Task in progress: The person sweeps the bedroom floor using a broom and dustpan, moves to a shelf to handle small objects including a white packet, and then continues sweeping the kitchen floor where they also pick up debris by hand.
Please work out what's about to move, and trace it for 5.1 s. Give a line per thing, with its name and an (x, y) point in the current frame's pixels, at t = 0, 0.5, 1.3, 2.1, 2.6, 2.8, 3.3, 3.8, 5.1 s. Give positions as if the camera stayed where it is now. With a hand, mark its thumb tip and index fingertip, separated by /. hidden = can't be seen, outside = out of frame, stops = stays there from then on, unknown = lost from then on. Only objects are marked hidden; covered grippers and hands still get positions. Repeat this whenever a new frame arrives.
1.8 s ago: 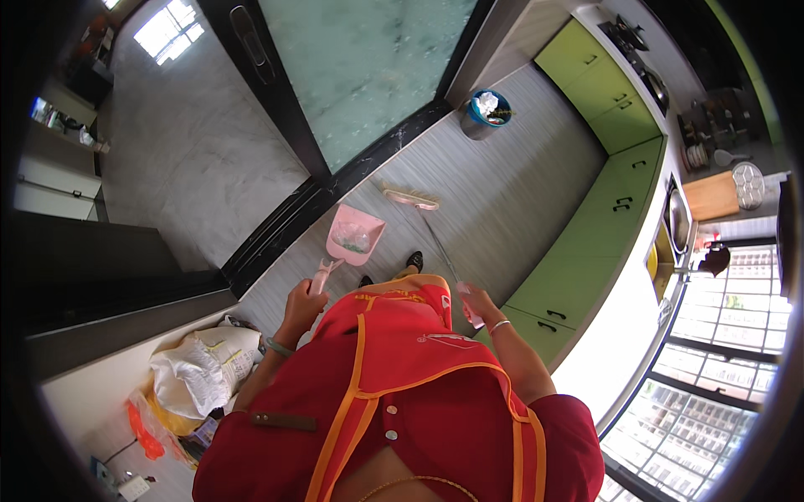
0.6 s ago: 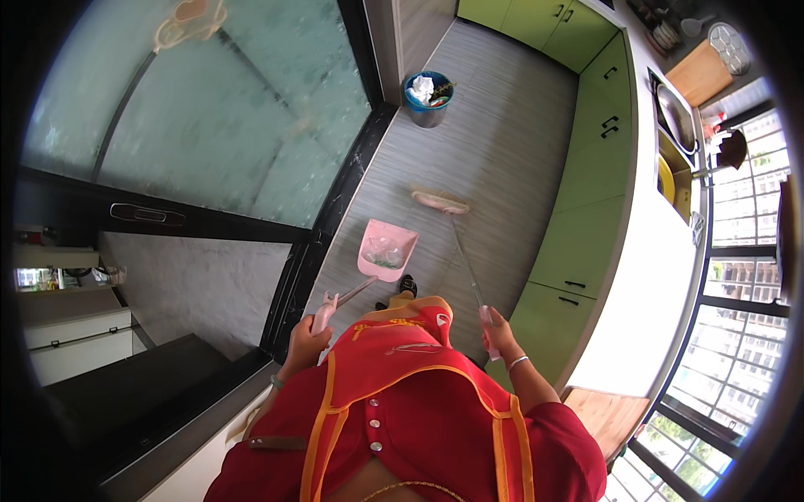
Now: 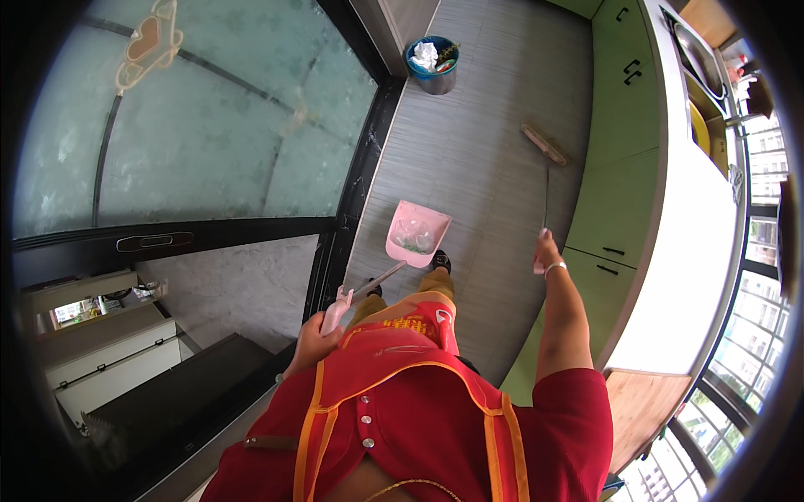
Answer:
pink long-handled dustpan: (417, 235) (367, 265) (300, 293) (296, 307) (284, 304) (288, 306) (311, 316) (323, 336) (331, 370)
broom with metal pole and pink grip: (548, 163) (459, 237) (468, 271) (366, 277) (353, 227) (376, 205) (378, 218) (364, 227) (362, 257)
left hand: (341, 330)/(337, 323) (304, 328)/(302, 323) (274, 349)/(271, 342) (274, 358)/(270, 354) (284, 366)/(281, 361) (292, 369)/(289, 366) (306, 372)/(307, 372) (330, 393)/(330, 390) (352, 426)/(352, 423)
right hand: (541, 241)/(542, 234) (442, 340)/(460, 323) (471, 341)/(473, 340) (366, 310)/(369, 314) (393, 295)/(394, 284) (410, 271)/(412, 262) (461, 292)/(456, 260) (467, 258)/(459, 236) (483, 294)/(494, 293)

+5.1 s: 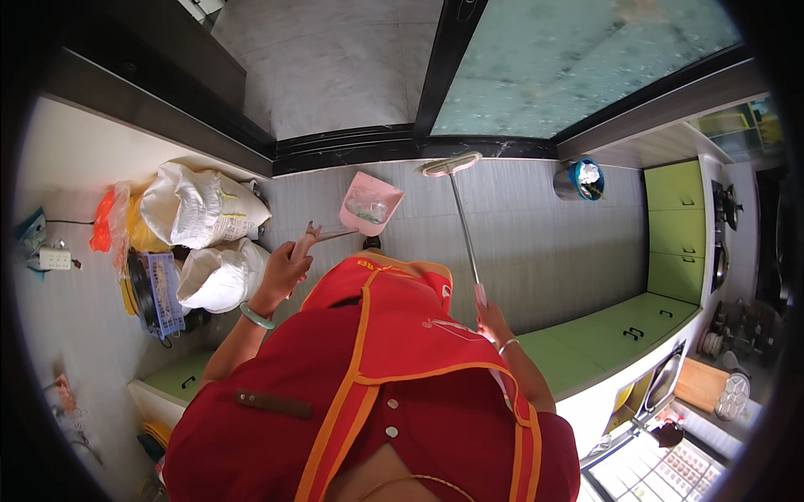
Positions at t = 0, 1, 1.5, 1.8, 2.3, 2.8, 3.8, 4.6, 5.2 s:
pink long-handled dustpan: (371, 205) (406, 238) (399, 249) (394, 244) (375, 236) (364, 233) (338, 270) (316, 264) (307, 254)
broom with metal pole and pink grip: (454, 183) (471, 250) (519, 256) (509, 253) (418, 270) (414, 273) (423, 247) (426, 317) (364, 291)
left hand: (310, 258)/(307, 256) (345, 264)/(338, 261) (352, 265)/(347, 258) (352, 269)/(346, 262) (355, 262)/(352, 252) (349, 265)/(349, 252) (296, 287)/(291, 276) (296, 270)/(294, 260) (289, 261)/(289, 250)
right hand: (476, 301)/(477, 309) (481, 377)/(479, 387) (488, 333)/(487, 336) (481, 310)/(482, 307) (402, 368)/(415, 353) (402, 393)/(417, 380) (423, 349)/(425, 343) (382, 360)/(383, 359) (331, 387)/(343, 379)

